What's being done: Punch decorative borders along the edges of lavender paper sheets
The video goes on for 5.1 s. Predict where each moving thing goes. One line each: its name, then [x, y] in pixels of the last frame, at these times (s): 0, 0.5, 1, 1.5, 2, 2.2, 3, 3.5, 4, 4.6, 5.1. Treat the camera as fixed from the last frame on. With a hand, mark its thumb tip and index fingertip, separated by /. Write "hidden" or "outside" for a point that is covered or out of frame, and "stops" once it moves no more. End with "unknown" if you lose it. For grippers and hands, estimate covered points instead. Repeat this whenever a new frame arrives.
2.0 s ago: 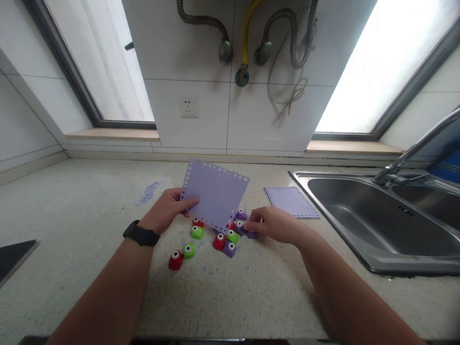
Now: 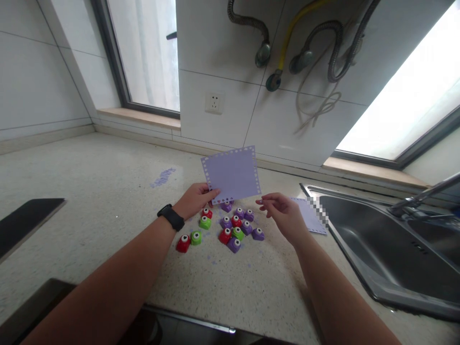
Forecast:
lavender paper sheet with punched border: [231, 175] [231, 175] [226, 169] [211, 158] [213, 160] [214, 159] [229, 166] [242, 181] [224, 210] [218, 190] [222, 199]
red craft punch: [183, 243] [183, 243] [183, 243] [183, 243] [202, 238] [204, 237] [244, 217] [270, 204] [257, 220] [271, 200] [270, 197]
left hand: [222, 191]/[219, 198] [222, 192]/[217, 199] [220, 186]/[215, 193] [210, 176]/[208, 183] [211, 177]/[211, 184] [213, 178]/[212, 185] [223, 187]/[219, 196] [227, 202]/[228, 215] [217, 213]/[223, 208] [205, 190]/[211, 186] [209, 196]/[214, 195]
right hand: [263, 201]/[263, 200] [259, 207]/[259, 206] [244, 216]/[240, 211] [203, 263]/[196, 232] [202, 244]/[200, 244] [202, 246]/[199, 231] [258, 197]/[256, 194] [261, 199]/[256, 194] [249, 220]/[243, 211] [278, 191]/[268, 194] [268, 203]/[271, 189]

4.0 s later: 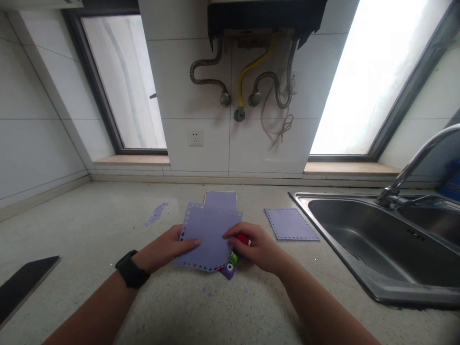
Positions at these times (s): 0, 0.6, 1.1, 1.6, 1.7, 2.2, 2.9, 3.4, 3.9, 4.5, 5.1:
lavender paper sheet with punched border: [208, 237] [205, 217] [209, 225] [198, 231] [197, 232] [199, 235] [205, 233] stops
red craft punch: [243, 240] [254, 217] [250, 215] [249, 224] [249, 225] [244, 226] [238, 231] [235, 236] stops
left hand: [201, 240]/[208, 235] [193, 220]/[198, 215] [196, 225]/[201, 223] [195, 233]/[201, 226] [194, 235]/[200, 226] [196, 237]/[201, 228] [200, 232]/[201, 231] [202, 231]/[203, 232] stops
right hand: [233, 241]/[226, 234] [256, 207]/[249, 212] [247, 221]/[248, 207] [249, 235]/[251, 215] [248, 236]/[250, 216] [244, 237]/[243, 216] [237, 229]/[235, 228] [233, 234]/[233, 240] [231, 234]/[233, 242] stops

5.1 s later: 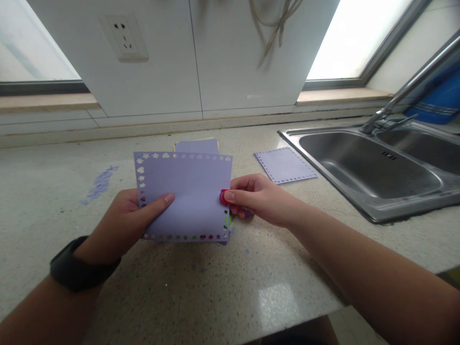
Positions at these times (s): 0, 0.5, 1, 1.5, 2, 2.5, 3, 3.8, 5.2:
right hand: [222, 197]/[228, 207] [221, 197]/[230, 207] [221, 196]/[228, 206] [221, 196]/[228, 206] [221, 197]/[229, 207] [219, 196]/[230, 209] [217, 196]/[228, 209] [224, 184]/[226, 197] [221, 193]/[229, 205]

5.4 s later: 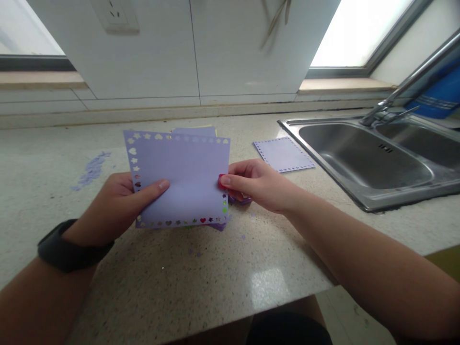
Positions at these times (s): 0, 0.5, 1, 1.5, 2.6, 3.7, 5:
right hand: [218, 180]/[231, 194] [218, 180]/[230, 195] [218, 178]/[227, 192] [220, 170]/[228, 186] [224, 165]/[229, 181] [220, 171]/[229, 187] [218, 174]/[229, 190]

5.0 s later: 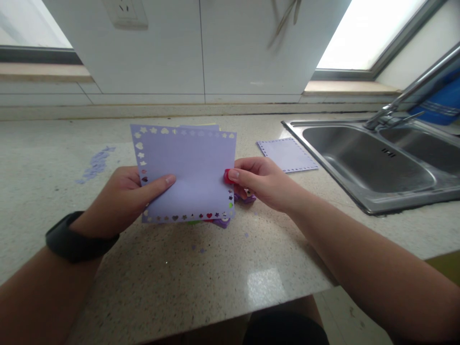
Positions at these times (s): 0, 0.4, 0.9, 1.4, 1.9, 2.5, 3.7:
left hand: [174, 182]/[174, 186] [175, 182]/[175, 186] [175, 180]/[173, 188] [171, 183]/[172, 186] [172, 183]/[172, 191] [175, 181]/[177, 185] [172, 180]/[177, 177]
right hand: [225, 171]/[235, 188] [226, 171]/[235, 188] [225, 171]/[236, 188] [223, 172]/[232, 187] [227, 169]/[222, 175] [228, 169]/[225, 166] [228, 170]/[227, 173]

